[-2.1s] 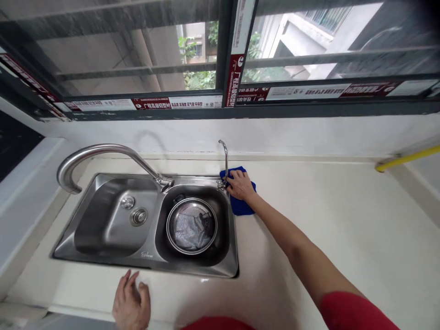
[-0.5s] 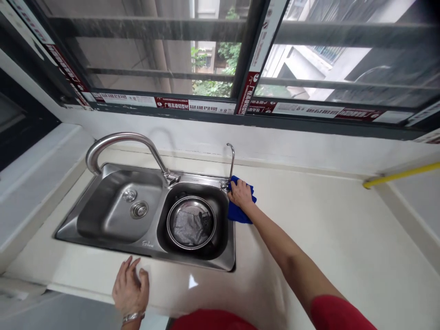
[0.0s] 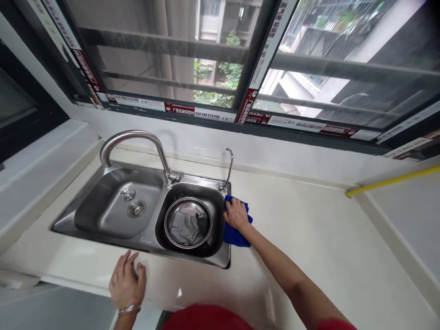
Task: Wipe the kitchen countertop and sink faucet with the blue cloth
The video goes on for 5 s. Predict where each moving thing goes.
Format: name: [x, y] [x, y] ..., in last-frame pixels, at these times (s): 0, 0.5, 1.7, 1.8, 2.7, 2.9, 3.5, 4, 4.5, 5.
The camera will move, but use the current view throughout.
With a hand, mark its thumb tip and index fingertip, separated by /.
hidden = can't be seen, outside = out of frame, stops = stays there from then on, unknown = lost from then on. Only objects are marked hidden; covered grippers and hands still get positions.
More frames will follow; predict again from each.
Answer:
blue cloth: [237, 223] [230, 213] [236, 231] [247, 241] [243, 209] [239, 195] [242, 199] [247, 241] [244, 263] [240, 275]
left hand: [138, 262]/[136, 254] [139, 261]/[136, 253] [136, 264]/[135, 255] [137, 263]/[135, 254] [141, 260]/[137, 252] [141, 259]/[136, 252] [138, 262]/[135, 254] [136, 265]/[136, 255] [136, 267]/[136, 257] [160, 269]/[168, 260]
right hand: [226, 211]/[227, 205] [221, 203]/[218, 199] [236, 222]/[234, 210] [250, 234]/[245, 220] [233, 199]/[233, 189] [232, 187]/[230, 177] [234, 190]/[238, 181] [238, 228]/[240, 215] [237, 246]/[238, 231] [238, 253]/[240, 244]

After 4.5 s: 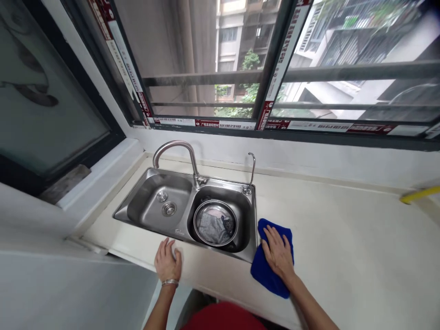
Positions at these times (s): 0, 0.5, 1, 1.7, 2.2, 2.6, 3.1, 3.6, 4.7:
blue cloth: [273, 258] [268, 268] [207, 242] [189, 177] [192, 184] [193, 192] [180, 189] [190, 177] [184, 170]
left hand: [175, 248]/[174, 241] [194, 252]/[200, 246] [211, 234]/[212, 226] [188, 181]/[188, 174] [188, 190]/[191, 181] [186, 196]/[194, 189] [180, 184]/[183, 178] [187, 182]/[192, 175] [184, 176]/[184, 166]
right hand: [265, 241]/[264, 227] [265, 246]/[268, 240] [211, 224]/[214, 224] [254, 270]/[251, 263] stops

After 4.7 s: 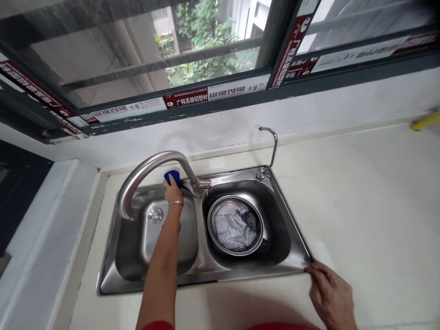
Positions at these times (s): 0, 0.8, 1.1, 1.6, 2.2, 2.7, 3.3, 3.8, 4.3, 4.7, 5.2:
blue cloth: [172, 180] [186, 190] [192, 205] [195, 209] [190, 196] [193, 199] [192, 200] [197, 198] [199, 195] [194, 231] [198, 269]
left hand: [174, 188]/[169, 174] [186, 200]/[186, 185] [191, 211]/[190, 194] [195, 219]/[193, 203] [195, 197]/[185, 192] [197, 202]/[191, 194] [204, 199]/[203, 192] [208, 193]/[205, 188] [203, 198]/[199, 190] [199, 225]/[198, 215] [199, 272]/[204, 265]

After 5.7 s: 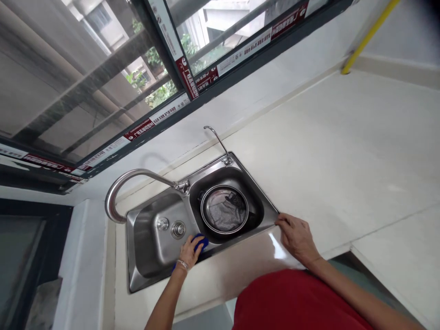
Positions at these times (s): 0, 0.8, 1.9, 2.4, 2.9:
blue cloth: [199, 243] [204, 191] [218, 167] [226, 174] [255, 201]
left hand: [200, 245]/[203, 238] [197, 182]/[194, 178] [220, 169]/[217, 164] [227, 169]/[225, 165] [247, 182]/[260, 188]

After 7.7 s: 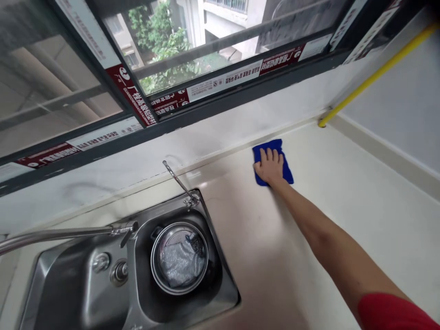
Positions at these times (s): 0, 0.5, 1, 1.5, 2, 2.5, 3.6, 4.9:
blue cloth: [272, 163] [221, 184] [215, 199] [217, 210] [220, 219] [212, 215] [226, 221] [222, 219]
right hand: [257, 162]/[262, 149] [210, 187]/[205, 174] [203, 204]/[197, 195] [202, 214]/[202, 206] [206, 226]/[205, 217] [199, 225]/[192, 212] [213, 220]/[211, 209] [209, 225]/[205, 218]

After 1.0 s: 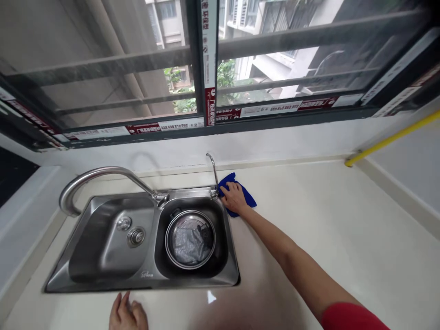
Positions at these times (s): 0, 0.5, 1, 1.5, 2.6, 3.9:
blue cloth: [236, 195] [235, 205] [236, 212] [230, 208] [241, 215] [238, 212]
right hand: [224, 197]/[220, 188] [222, 204]/[223, 198] [223, 214]/[223, 207] [217, 212]/[213, 201] [230, 211]/[230, 202] [226, 213]/[223, 208]

